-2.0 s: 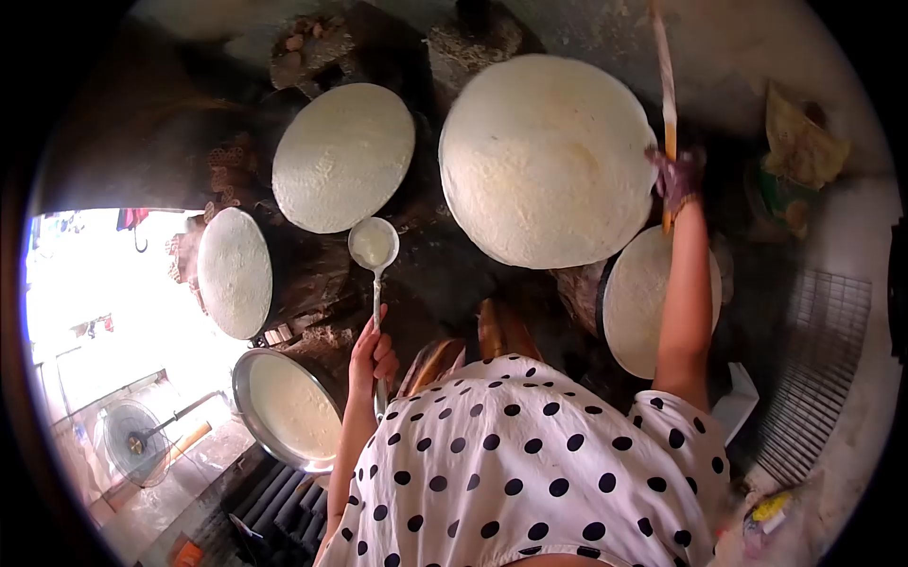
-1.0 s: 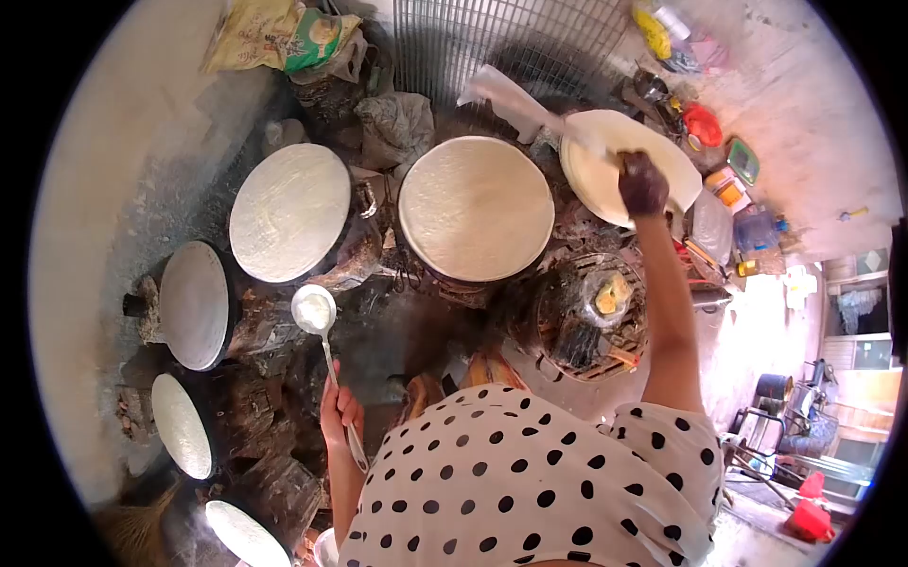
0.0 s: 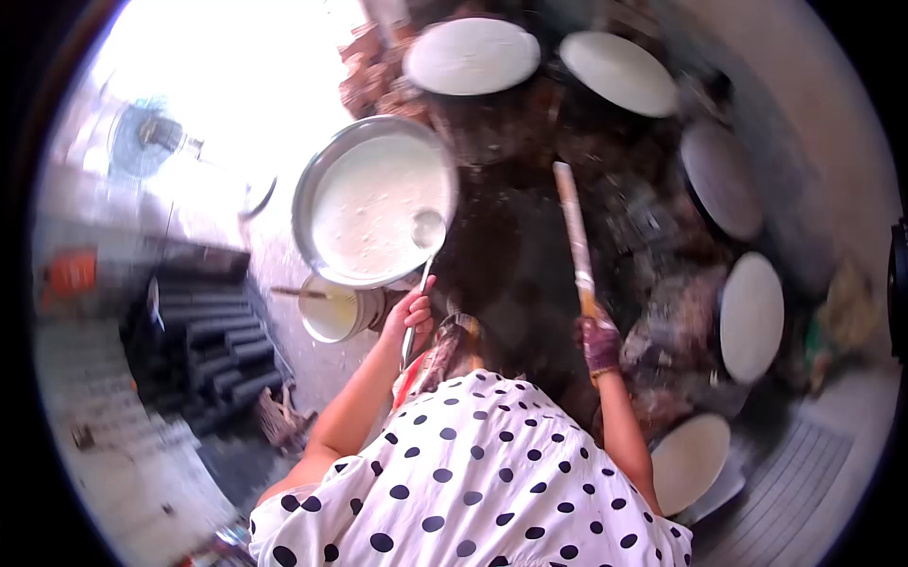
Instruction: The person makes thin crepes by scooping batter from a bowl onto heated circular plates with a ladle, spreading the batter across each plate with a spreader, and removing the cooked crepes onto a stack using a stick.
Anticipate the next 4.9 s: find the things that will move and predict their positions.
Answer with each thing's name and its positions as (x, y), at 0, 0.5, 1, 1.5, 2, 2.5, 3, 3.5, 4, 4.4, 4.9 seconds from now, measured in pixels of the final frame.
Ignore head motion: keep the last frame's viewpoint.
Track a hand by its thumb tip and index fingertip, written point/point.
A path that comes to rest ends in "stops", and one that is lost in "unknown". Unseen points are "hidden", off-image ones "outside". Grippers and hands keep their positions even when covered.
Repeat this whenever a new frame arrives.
metal ladle: (424, 269) (383, 188) (389, 182) (230, 67) (494, 137) (766, 189) (773, 215) (759, 127) (716, 120) (713, 121) (714, 137)
long flat wooden spreader stick: (580, 262) (429, 199) (436, 222) (399, 58) (566, 207) (735, 284) (778, 277) (750, 246) (745, 232) (754, 243) (763, 234)
left hand: (420, 293)/(434, 281) (375, 202)/(383, 198) (389, 195)/(395, 190) (214, 115)/(231, 91) (476, 148)/(494, 145) (755, 193)/(758, 197) (767, 216)/(765, 221) (750, 132)/(751, 124) (704, 120)/(708, 123) (701, 121)/(705, 127) (704, 141)/(705, 144)
right hand: (586, 318)/(587, 304) (459, 214)/(456, 204) (447, 245)/(449, 222) (459, 115)/(455, 111) (584, 268)/(595, 238) (712, 352)/(722, 345) (756, 301)/(768, 299) (735, 244)/(738, 248) (744, 240)/(738, 238) (746, 259)/(745, 259) (755, 249)/(758, 250)

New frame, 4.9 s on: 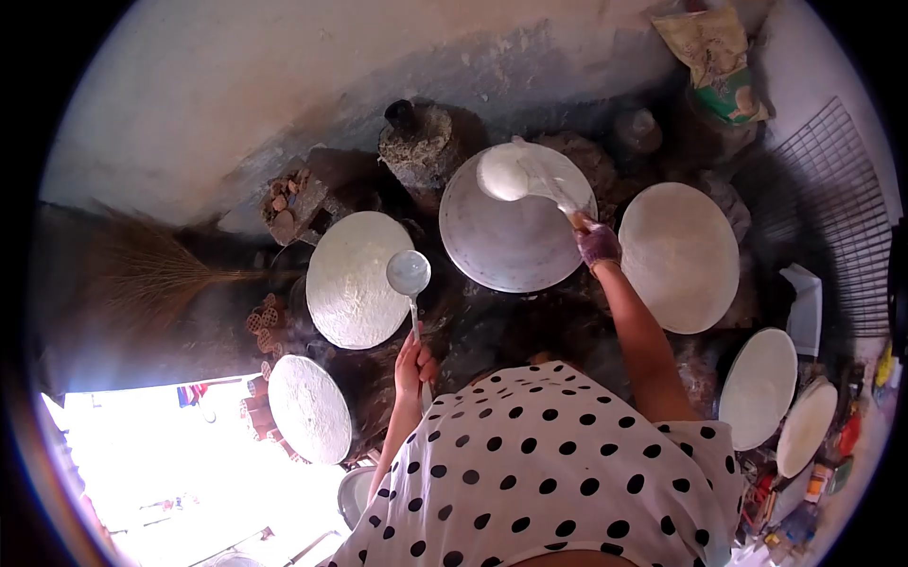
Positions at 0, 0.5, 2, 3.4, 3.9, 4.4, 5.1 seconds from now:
metal ladle: (414, 309) (422, 325) (428, 368) (381, 415) (407, 391) (434, 359) (439, 361)
long flat wooden spreader stick: (560, 198) (535, 200) (507, 207) (543, 287) (565, 269) (580, 253) (570, 248)
left hand: (414, 342)/(421, 325) (423, 355)/(428, 338) (435, 393)/(437, 378) (385, 441)/(388, 425) (407, 418)/(413, 402) (431, 391)/(439, 372) (434, 393)/(444, 376)
right hand: (573, 229)/(578, 215) (558, 230)/(564, 214) (552, 218)/(542, 205) (538, 314)/(535, 327) (577, 299)/(578, 308) (594, 283)/(594, 296) (565, 262)/(566, 263)

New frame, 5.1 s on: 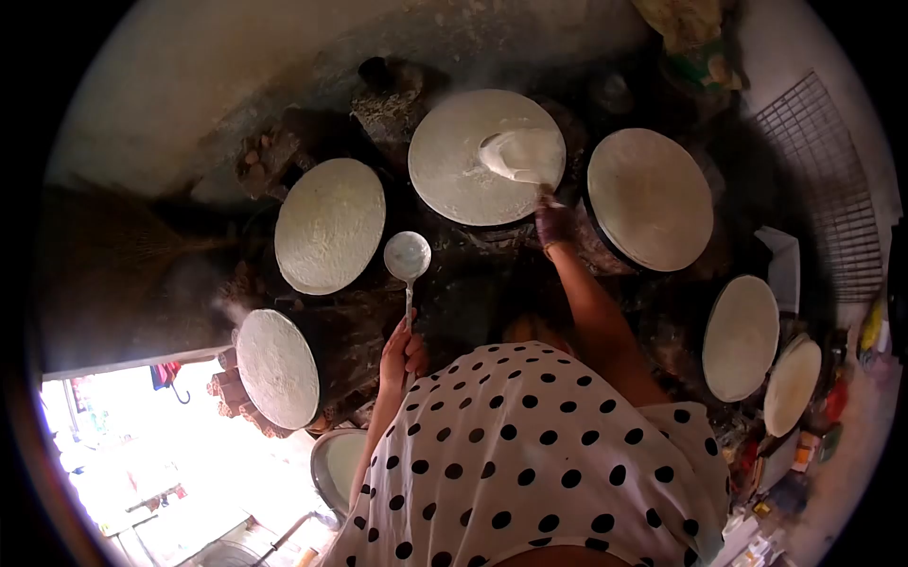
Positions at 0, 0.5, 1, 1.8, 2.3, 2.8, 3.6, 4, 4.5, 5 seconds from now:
metal ladle: (409, 293) (435, 279) (459, 198) (384, 308) (377, 360) (410, 346) (671, 362) (693, 357) (699, 349) (749, 365)
long flat wooden spreader stick: (542, 184) (520, 184) (491, 211) (521, 218) (483, 226) (523, 321) (794, 344) (780, 310) (816, 344) (850, 388)
thin round crepe: (741, 337) (741, 337) (741, 337) (741, 337) (741, 337) (741, 337) (741, 337) (727, 335) (748, 341) (792, 387)
left hand: (403, 328)/(413, 310) (427, 299)/(437, 289) (467, 210)/(473, 210) (381, 344)/(390, 322) (380, 400)/(386, 379) (397, 369)/(411, 351) (652, 406)/(654, 386) (684, 387)/(680, 370) (686, 374)/(689, 358) (739, 377)/(739, 372)
right hand: (538, 197)/(538, 200) (536, 206)/(533, 198) (498, 236)/(501, 239) (537, 257)/(542, 241) (491, 251)/(503, 243) (531, 363)/(543, 347) (775, 373)/(773, 374) (773, 340)/(775, 342) (804, 372)/(803, 373) (839, 428)/(841, 425)

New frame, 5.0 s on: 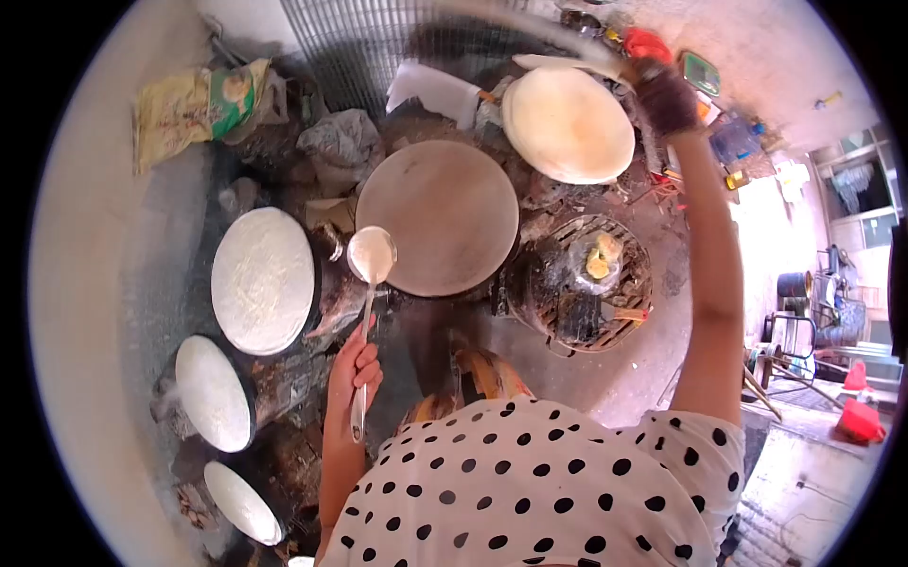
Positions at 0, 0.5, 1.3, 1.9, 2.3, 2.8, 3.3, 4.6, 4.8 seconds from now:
metal ladle: (369, 302) (369, 263) (447, 208) (437, 177) (319, 203) (306, 316) (330, 327) (336, 364) (342, 362)
long flat wooden spreader stick: (575, 41) (521, 134) (529, 265) (485, 254) (469, 235) (459, 210) (446, 210) (444, 227) (441, 217)
left hand: (361, 337)/(372, 320) (359, 301)/(369, 284) (439, 222)/(454, 216) (420, 206)/(428, 184) (320, 254)/(318, 226) (309, 354)/(315, 334) (334, 362)/(339, 349) (347, 396)/(347, 377) (349, 392)/(349, 374)
right hand: (635, 78)/(634, 70) (554, 153)/(550, 151) (550, 331)/(558, 307) (475, 291)/(487, 277) (455, 273)/(469, 260) (460, 248)/(467, 232) (460, 248)/(466, 227) (481, 240)/(471, 222) (479, 232)/(473, 216)

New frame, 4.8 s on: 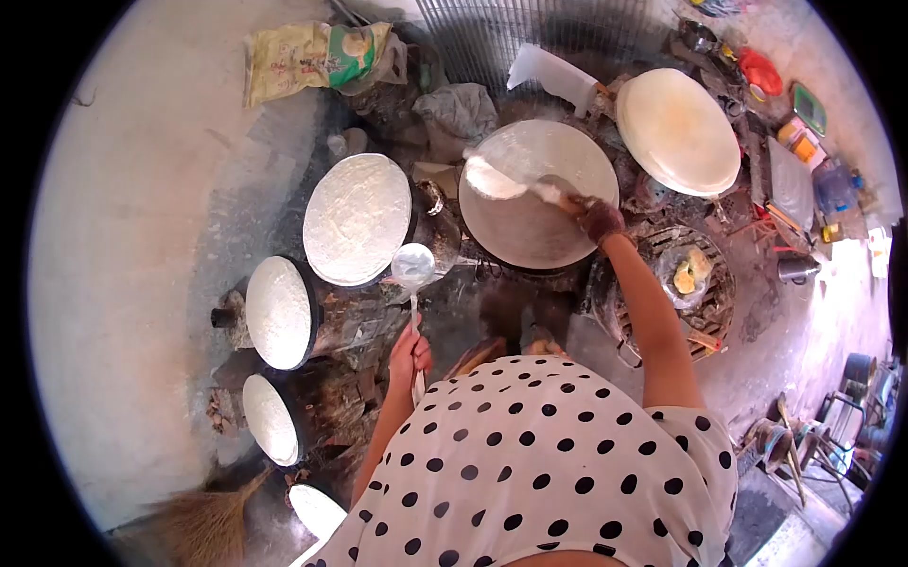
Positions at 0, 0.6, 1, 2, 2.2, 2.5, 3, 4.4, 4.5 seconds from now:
metal ladle: (414, 303) (420, 345) (408, 350) (370, 364) (387, 357) (404, 344) (426, 332) (426, 338) (434, 333)
long flat wooden spreader stick: (543, 193) (558, 213) (606, 239) (566, 265) (547, 271) (589, 256) (607, 234) (569, 249) (577, 242)
left hand: (412, 333)/(418, 317) (425, 375)/(428, 359) (411, 381)/(415, 365) (371, 394)/(377, 376) (386, 388)/(392, 369) (402, 376)/(409, 357) (424, 368)/(431, 349) (421, 374)/(428, 355) (430, 365)/(437, 347)
right hand: (578, 215)/(575, 199) (594, 229)/(588, 213) (623, 290)/(618, 272) (567, 307)/(567, 310) (545, 301)/(550, 302) (597, 298)/(590, 301) (617, 273)/(618, 281) (588, 274)/(585, 264) (596, 266)/(593, 258)

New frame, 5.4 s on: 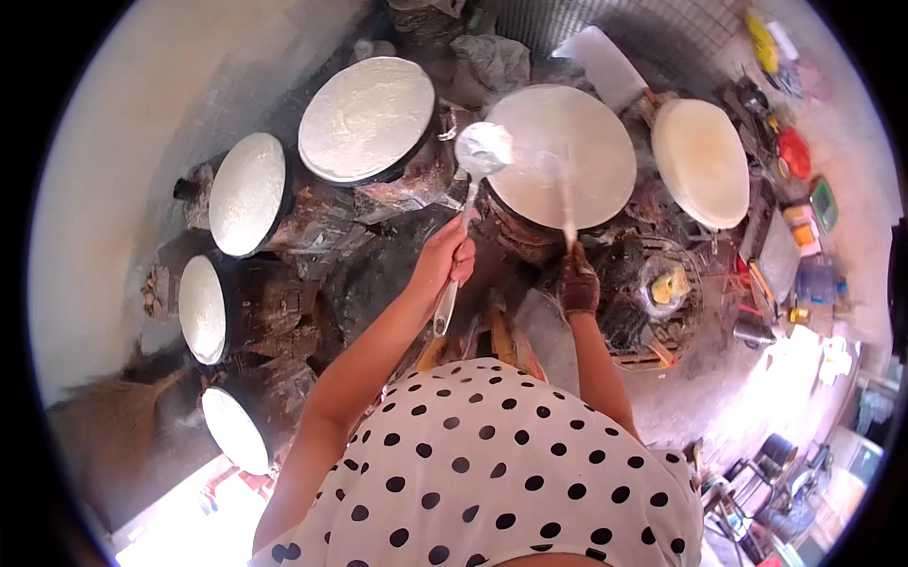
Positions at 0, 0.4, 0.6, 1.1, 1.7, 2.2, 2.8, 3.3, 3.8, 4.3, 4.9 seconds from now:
metal ladle: (470, 201) (362, 311) (320, 359) (261, 430) (242, 447) (269, 479) (303, 500) (262, 498) (222, 448) (224, 437) (222, 436)
long flat wooden spreader stick: (569, 224) (574, 196) (546, 188) (255, 273) (209, 267) (208, 355) (264, 425) (223, 391) (175, 264) (181, 282) (144, 287)
thin round crepe: (201, 309) (201, 309) (201, 309) (201, 309) (201, 309) (201, 309) (201, 309) (201, 309) (201, 309) (210, 305) (169, 322)
left hand: (462, 228)/(477, 215) (358, 335)/(370, 324) (321, 371)/(326, 362) (274, 442)/(270, 430) (252, 454)/(250, 447) (274, 479)/(275, 474) (306, 498)/(306, 494) (272, 497)/(271, 493) (230, 461)/(232, 453) (227, 443)/(232, 439) (228, 443)/(231, 438)
right hand: (568, 259)/(574, 246) (569, 226)/(578, 208) (510, 208)/(521, 195) (287, 290)/(301, 280) (222, 283)/(227, 279) (222, 369)/(225, 364) (274, 430)/(277, 420) (226, 393)/(233, 387) (184, 263)/(195, 250) (184, 274)/(186, 262) (147, 286)/(148, 275)

